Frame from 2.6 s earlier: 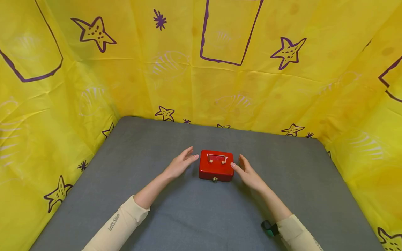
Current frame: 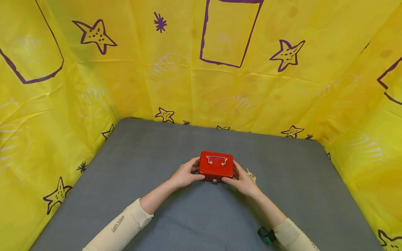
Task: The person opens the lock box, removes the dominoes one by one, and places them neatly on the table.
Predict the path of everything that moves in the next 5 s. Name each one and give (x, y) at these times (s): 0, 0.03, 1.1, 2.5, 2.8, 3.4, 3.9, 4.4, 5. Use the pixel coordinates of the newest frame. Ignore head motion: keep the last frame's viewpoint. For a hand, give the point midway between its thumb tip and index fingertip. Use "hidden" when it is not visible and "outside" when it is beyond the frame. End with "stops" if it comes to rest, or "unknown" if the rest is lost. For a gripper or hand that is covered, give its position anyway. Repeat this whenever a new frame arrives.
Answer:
left hand: (200, 168) (200, 168) (201, 165) (200, 157) (199, 155) (201, 155) stops
right hand: (225, 169) (225, 169) (225, 168) (228, 160) (227, 160) (227, 160) (228, 160) (230, 161) (248, 165)

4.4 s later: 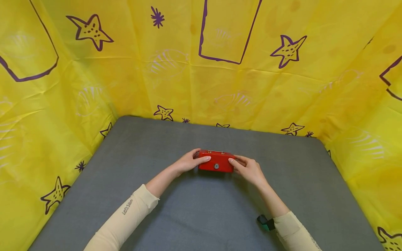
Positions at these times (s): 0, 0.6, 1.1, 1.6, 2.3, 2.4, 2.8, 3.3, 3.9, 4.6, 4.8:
small silver keys on a ring: hidden (251, 173) (249, 171) (249, 171) (249, 171) (251, 175) (245, 168) (240, 164) (230, 166) (223, 174) (221, 172)
right hand: (230, 159) (248, 163) (250, 172) (250, 174) (249, 174) (249, 174) (244, 170) (240, 164) (229, 168) (222, 173) (220, 174)

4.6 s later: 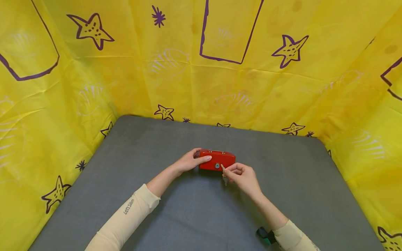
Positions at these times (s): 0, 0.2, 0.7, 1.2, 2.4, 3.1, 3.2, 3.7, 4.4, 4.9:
small silver keys on a ring: (224, 174) (222, 172) (219, 171) (219, 170) (218, 174) stops
right hand: (223, 173) (221, 173) (219, 173) (219, 174) (218, 174) (216, 171) (215, 172) (214, 172) (212, 173) (218, 168)

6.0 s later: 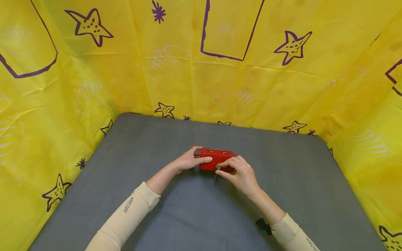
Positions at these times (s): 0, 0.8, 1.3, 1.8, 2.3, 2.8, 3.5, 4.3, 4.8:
red metal lock box: (217, 159) (218, 159) (218, 160) (217, 163) (217, 166) (217, 169) stops
small silver keys on a ring: (217, 170) (218, 170) (212, 192) stops
left hand: (204, 154) (204, 154) (204, 154) (204, 157) (203, 162) (203, 166) (202, 169) stops
right hand: (216, 172) (216, 173) (227, 156) (227, 160) (226, 168) (225, 173) (225, 176) (224, 172) (225, 172)

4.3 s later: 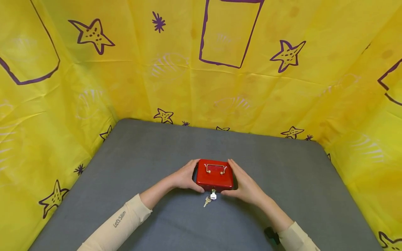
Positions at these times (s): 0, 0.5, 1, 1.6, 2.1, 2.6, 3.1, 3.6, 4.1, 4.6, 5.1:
right hand: (222, 177) (224, 178) (223, 178) (224, 176) (224, 174) (226, 169) (226, 160) (230, 154) (231, 152) (233, 152) (236, 156)

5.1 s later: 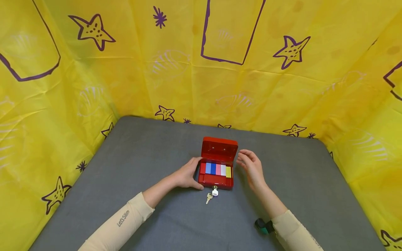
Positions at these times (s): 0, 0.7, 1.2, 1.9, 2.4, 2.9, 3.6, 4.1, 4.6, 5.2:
red domino: (203, 168) (203, 168) (203, 168) (203, 168) (202, 169) (202, 170) (204, 170) (213, 169) (225, 169) (240, 169)
right hand: (237, 153) (208, 170) (202, 172) (201, 176) (200, 174) (199, 173) (201, 171) (210, 171) (224, 170) (239, 170)

